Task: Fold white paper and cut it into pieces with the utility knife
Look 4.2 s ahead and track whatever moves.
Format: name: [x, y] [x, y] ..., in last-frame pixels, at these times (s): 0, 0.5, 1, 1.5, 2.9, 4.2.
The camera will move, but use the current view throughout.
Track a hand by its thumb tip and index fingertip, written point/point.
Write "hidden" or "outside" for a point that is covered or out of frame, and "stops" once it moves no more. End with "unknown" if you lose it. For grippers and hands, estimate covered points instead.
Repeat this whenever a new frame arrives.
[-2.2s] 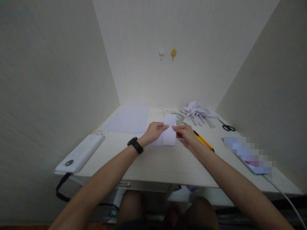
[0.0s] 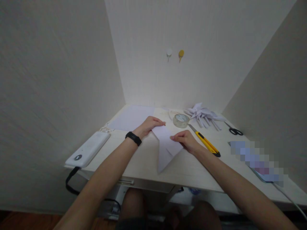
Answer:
folded white paper: [166, 146] [163, 136] [179, 150] [173, 147] [178, 144] [176, 149]
left hand: [167, 124]/[164, 126] [157, 118]/[154, 119] [174, 127]/[171, 131] [170, 126]/[167, 128] [174, 136]/[169, 138] [172, 139]/[171, 141]
right hand: [170, 138]/[173, 141] [176, 134]/[177, 137] [175, 133]/[177, 136] [176, 136]/[177, 137] [177, 132]/[180, 135] [176, 140]/[176, 139]

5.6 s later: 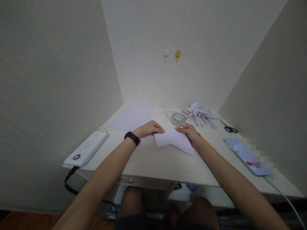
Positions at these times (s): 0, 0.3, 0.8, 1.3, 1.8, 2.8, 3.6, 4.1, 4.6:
folded white paper: [175, 139] [177, 137] [176, 141] [168, 140] [168, 144] [165, 145] [168, 149] [170, 149] [173, 150]
right hand: [175, 130]/[176, 131] [178, 128]/[179, 129] [175, 131]/[176, 131] [188, 125]/[188, 126] [166, 154]/[161, 145] [178, 154]/[166, 154] [192, 163]/[179, 160] [205, 143]/[201, 138] [208, 147]/[207, 146]

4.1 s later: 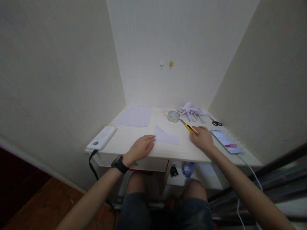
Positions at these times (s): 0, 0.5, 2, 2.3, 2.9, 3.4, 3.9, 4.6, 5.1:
yellow utility knife: [190, 128] [193, 133] [187, 145] [187, 145] [185, 145] [185, 144] [184, 143] [191, 142] [191, 141]
left hand: [154, 144]/[157, 140] [167, 144]/[165, 133] [169, 144]/[172, 139] [169, 144]/[172, 138] [166, 143]/[167, 135] [165, 143]/[167, 135] unknown
right hand: [193, 133]/[191, 129] [196, 136]/[197, 136] [181, 145]/[180, 144] [180, 145]/[178, 144] [180, 145]/[178, 144] [181, 145]/[177, 144] [181, 145]/[178, 143] [189, 144]/[185, 142] [188, 141]/[185, 140]

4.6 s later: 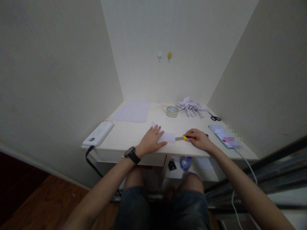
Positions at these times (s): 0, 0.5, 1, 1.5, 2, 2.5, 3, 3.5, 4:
folded white paper: [166, 136] [166, 137] [159, 117] [162, 130] [168, 134] [166, 133] [166, 133] [165, 134] hidden
yellow utility knife: [189, 137] [189, 136] [195, 132] [183, 132] [183, 133] [180, 140] stops
left hand: [166, 143]/[163, 132] [155, 140]/[156, 142] [155, 122]/[154, 124] [158, 131]/[158, 136] [163, 139]/[165, 131] [161, 137]/[162, 130] stops
right hand: [186, 139]/[183, 137] [186, 136]/[183, 135] [191, 131]/[190, 130] [178, 131]/[178, 131] [178, 133]/[177, 133] [175, 141]/[173, 139] stops

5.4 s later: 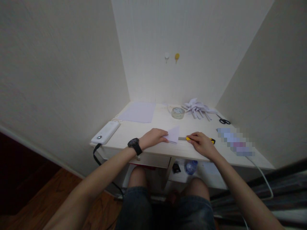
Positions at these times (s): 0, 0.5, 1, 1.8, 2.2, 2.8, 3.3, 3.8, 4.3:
folded white paper: [172, 134] [172, 135] [172, 134] [175, 136] [176, 134] [165, 122] [164, 130] [171, 132] [167, 123]
yellow utility knife: [192, 139] [192, 140] [191, 140] [190, 140] [190, 141] [194, 135] [196, 138] [212, 140] [212, 140]
left hand: [168, 141]/[168, 137] [168, 139]/[167, 140] [171, 143]/[169, 138] [174, 144]/[172, 137] [173, 140]/[171, 138] [160, 123]/[161, 126] [159, 126]/[157, 122] [168, 127]/[163, 124] [162, 119]/[165, 123]
right hand: [189, 140]/[186, 138] [189, 140]/[185, 138] [188, 140]/[184, 137] [187, 141]/[183, 138] [186, 142]/[182, 139] [192, 136]/[189, 132] [192, 137]/[190, 136] [172, 132]/[174, 129] [178, 124]/[179, 120]

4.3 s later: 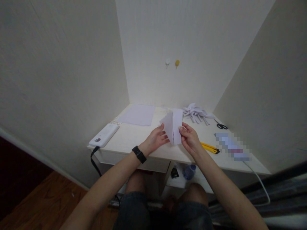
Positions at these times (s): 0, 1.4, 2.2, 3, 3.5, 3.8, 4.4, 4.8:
folded white paper: [168, 127] [153, 128] hidden [158, 126] stops
white rectangular paper strip: [177, 127] [185, 135] [184, 124] [170, 118] [172, 119] stops
left hand: [163, 122]/[166, 126] [156, 127]/[154, 124] [171, 118]/[170, 121] [165, 116]/[164, 117] [166, 117]/[167, 116] [171, 120]/[170, 121] [173, 121]/[172, 123] [172, 120]/[172, 122]
right hand: [179, 128]/[180, 124] [187, 135]/[189, 137] [186, 124]/[187, 125] [177, 124]/[179, 115] [177, 121]/[178, 121] [179, 120]/[180, 121] stops

